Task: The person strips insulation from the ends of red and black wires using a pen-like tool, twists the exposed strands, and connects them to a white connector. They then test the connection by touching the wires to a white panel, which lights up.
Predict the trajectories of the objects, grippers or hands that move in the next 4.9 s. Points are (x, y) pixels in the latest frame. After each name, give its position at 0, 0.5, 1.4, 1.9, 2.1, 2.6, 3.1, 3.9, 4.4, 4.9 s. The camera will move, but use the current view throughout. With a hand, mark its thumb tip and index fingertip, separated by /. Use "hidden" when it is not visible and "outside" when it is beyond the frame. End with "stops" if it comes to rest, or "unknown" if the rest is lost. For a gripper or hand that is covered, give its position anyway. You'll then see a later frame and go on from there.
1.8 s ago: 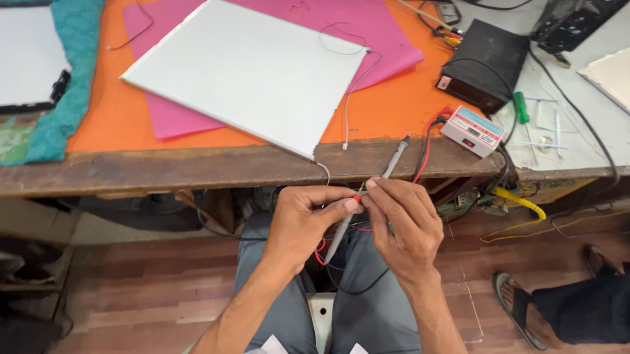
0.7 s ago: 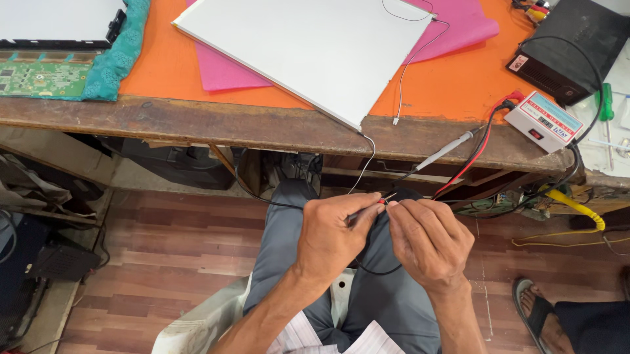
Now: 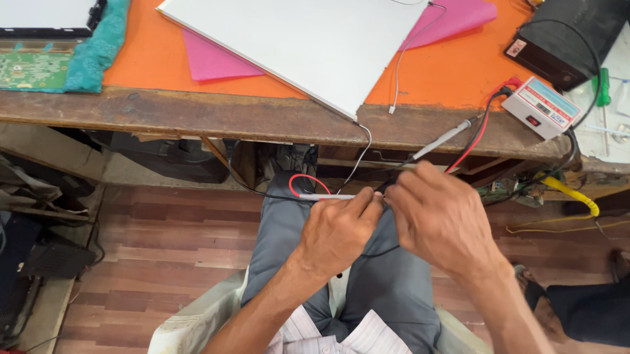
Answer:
red-tipped grey test probe with red lead: (335, 197) (342, 200) (335, 202) (387, 204) (372, 204) (337, 203) hidden hidden (376, 208) (381, 206)
thin dark wire: (382, 197) (396, 208) (385, 201) (396, 203) (391, 203) (391, 207) (391, 211) (391, 208) (395, 202) (389, 154)
left hand: (370, 210)/(373, 199) (379, 211)/(387, 203) (374, 217)/(377, 201) (372, 217)/(381, 203) (371, 216)/(381, 207) (374, 223)/(380, 204) (370, 219)/(381, 214) (371, 217)/(381, 209) (378, 210)/(381, 200) (384, 187)/(383, 175)
right hand: (400, 209)/(397, 198) (404, 207)/(396, 212) (394, 204)/(398, 199) (411, 219)/(405, 206) (409, 225)/(396, 205) (392, 206)/(386, 214) (408, 225)/(396, 208) (402, 226)/(396, 206) (399, 200)/(388, 197) (375, 227)/(366, 215)

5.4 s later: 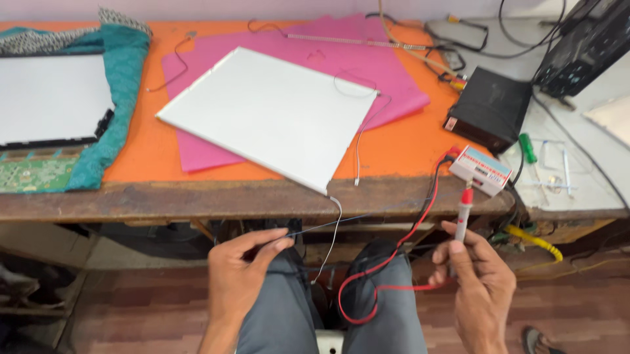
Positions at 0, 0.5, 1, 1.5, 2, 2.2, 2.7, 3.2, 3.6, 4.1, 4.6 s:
red-tipped grey test probe with red lead: (462, 222) (471, 158) (411, 153) (425, 158) (418, 166) stops
black-tipped grey test probe with black lead: hidden hidden hidden hidden hidden hidden hidden hidden (393, 246) (375, 256) (449, 173)
thin dark wire: (327, 224) (393, 153) (325, 156) (353, 143) (380, 170) stops
left hand: (284, 241)/(283, 228) (235, 218)/(233, 206) (248, 199)/(243, 183) (288, 269)/(295, 254) (348, 307)/(348, 290) (354, 302)/(355, 286) (372, 249)/(375, 232) (374, 252)/(383, 238) (421, 304)/(433, 289) (417, 307)/(427, 287) (355, 162)/(372, 132)
right hand: (455, 246)/(447, 228) (463, 181)/(463, 166) (415, 174)/(410, 160) (442, 184)/(443, 171) (403, 264)/(406, 255) (393, 269)/(402, 259) (413, 260)/(414, 256) (430, 278)/(442, 274) (406, 260)/(396, 210) (377, 264)/(365, 247) (426, 197)/(429, 177)

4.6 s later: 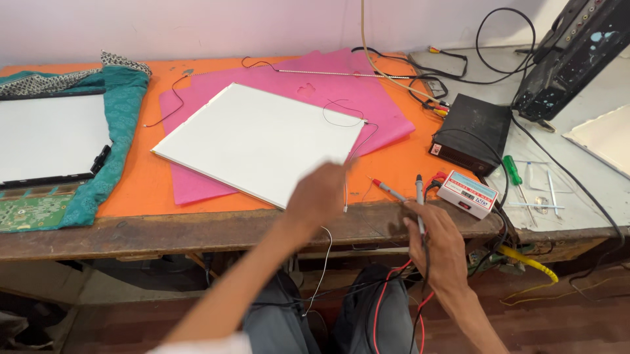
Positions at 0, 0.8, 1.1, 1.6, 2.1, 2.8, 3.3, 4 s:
black-tipped grey test probe with black lead: (420, 205) (439, 197) (440, 201) (444, 181) (433, 199) (426, 214) (396, 247) (372, 265)
thin black looped wire: (324, 112) (349, 103) (348, 107) (406, 112) (356, 192) hidden hidden (316, 231)
left hand: (339, 189)/(353, 160) (337, 121)/(343, 116) (345, 126)/(339, 125) (386, 173)/(387, 168) (365, 251)/(367, 248) (348, 273)/(344, 262) (329, 233)/(333, 220) (323, 230)/(326, 210)
right hand: (409, 222)/(411, 203) (424, 215)/(430, 196) (426, 220)/(431, 200) (439, 182)/(432, 178) (406, 210)/(420, 195) (397, 227)/(414, 215) (375, 259)/(384, 257) (362, 288)/(363, 281)

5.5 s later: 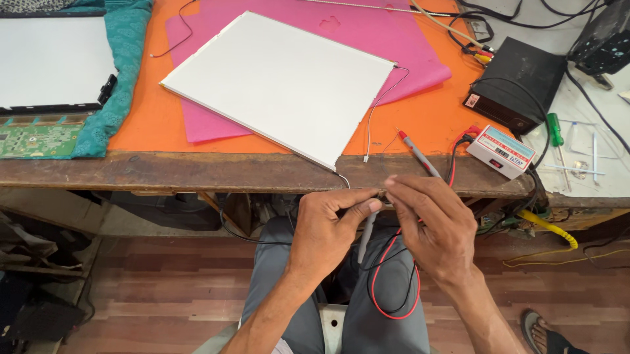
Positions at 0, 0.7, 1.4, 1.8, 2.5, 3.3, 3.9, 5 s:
black-tipped grey test probe with black lead: (367, 232) (354, 222) (342, 212) (384, 204) (390, 203) (351, 212) (356, 213) (384, 158)
thin black looped wire: (382, 192) (381, 198) (395, 215) (393, 206) (395, 207) (398, 224) (403, 223) (391, 122)
left hand: (377, 203)/(378, 190) (371, 209)/(379, 197) (377, 229)/(386, 210) (370, 222)/(380, 203) (372, 224)/(383, 202) (381, 241)/(387, 215) (387, 239)/(393, 214) (377, 126)/(377, 116)
right hand: (392, 193)/(391, 179) (395, 214)/(387, 193) (400, 216)/(395, 224) (399, 219)/(403, 201) (409, 224)/(413, 202) (399, 217)/(401, 229) (412, 235)/(411, 220) (395, 200)/(394, 168)

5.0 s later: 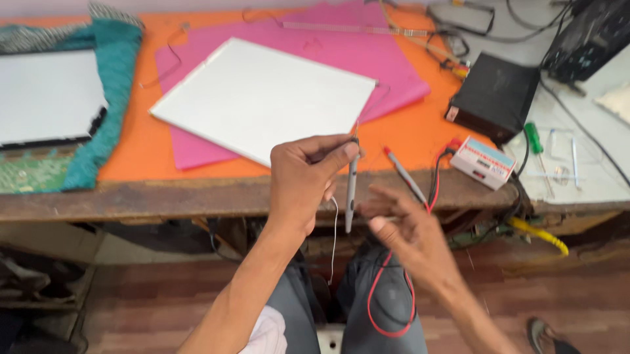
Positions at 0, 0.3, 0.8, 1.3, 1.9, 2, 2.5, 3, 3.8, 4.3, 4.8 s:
black-tipped grey test probe with black lead: (351, 189) (359, 153) (344, 115) (352, 137) stops
thin black looped wire: (358, 152) (333, 190) (302, 116) (296, 143) stops
small piece of bare wire: hidden hidden hidden hidden hidden hidden outside outside (442, 194) (411, 214) (418, 234)
left hand: (351, 153)/(352, 143) (358, 125)/(352, 108) (284, 167)/(279, 141) (286, 183)/(284, 160) (362, 178)/(374, 144) (360, 184)/(368, 155) (331, 197)/(340, 175) (337, 190)/(348, 158) (403, 182)/(405, 170) (407, 212)/(407, 210) (392, 222)/(385, 221)
right hand: (375, 222)/(374, 190) (361, 190)/(353, 180) (349, 144)/(352, 138) (431, 164)/(429, 159) (469, 146)/(471, 141) (550, 160)/(542, 156) outside outside (443, 199)/(444, 196) (415, 215)/(417, 212) (424, 236)/(429, 229)

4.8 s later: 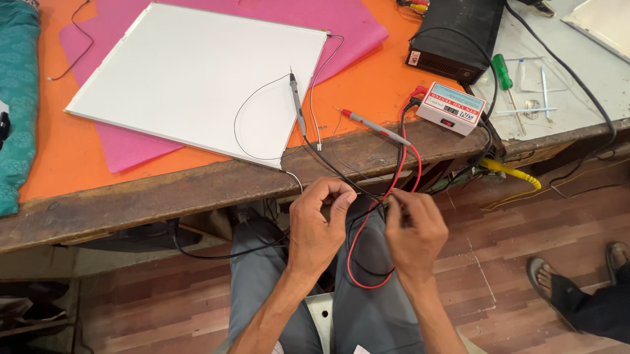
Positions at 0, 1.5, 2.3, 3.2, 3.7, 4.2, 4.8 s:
small piece of bare wire: (386, 197) (407, 151) (381, 180) (372, 200) (374, 190) (378, 192) (376, 204)
left hand: (353, 192)/(347, 192) (336, 178)/(341, 181) (365, 185)/(370, 182) (353, 188)/(358, 189) (359, 190)/(363, 190) (367, 202)/(369, 190) (366, 207)/(366, 195)
right hand: (393, 198)/(396, 191) (420, 152)/(433, 146) (394, 183)/(397, 172) (373, 206)/(379, 199) (383, 205)/(398, 181) (385, 198)/(388, 192) (388, 198)/(388, 197)

